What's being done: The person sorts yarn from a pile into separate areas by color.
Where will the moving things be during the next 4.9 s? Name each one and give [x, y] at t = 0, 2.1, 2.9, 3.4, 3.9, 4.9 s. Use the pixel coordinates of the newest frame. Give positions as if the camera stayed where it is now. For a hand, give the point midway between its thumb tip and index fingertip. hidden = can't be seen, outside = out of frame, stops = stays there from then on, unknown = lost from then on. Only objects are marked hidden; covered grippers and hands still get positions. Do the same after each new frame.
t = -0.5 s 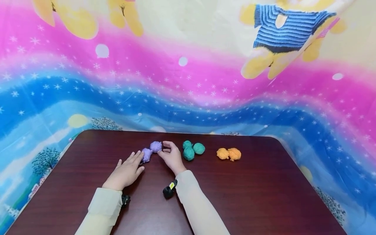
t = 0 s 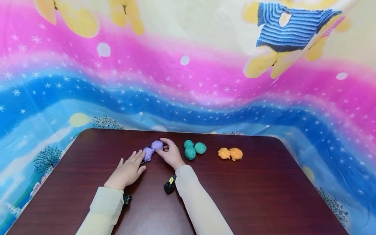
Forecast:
purple yarn ball: [157, 146] [157, 148] [160, 147] [163, 151] [166, 157] [170, 159]
right hand: [160, 145] [159, 148] [163, 147] [165, 151] [168, 156] [172, 159]

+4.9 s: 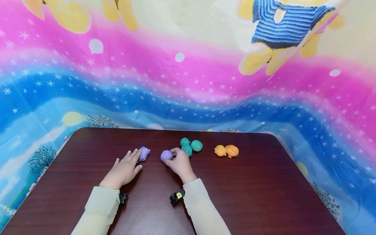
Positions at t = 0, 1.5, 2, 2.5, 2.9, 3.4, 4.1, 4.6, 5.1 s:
purple yarn ball: [143, 153] [143, 153] [143, 153] [144, 153] [144, 152] [144, 154] [148, 159] [152, 161] hidden
right hand: [169, 157] [184, 143] [191, 140] [193, 143] stops

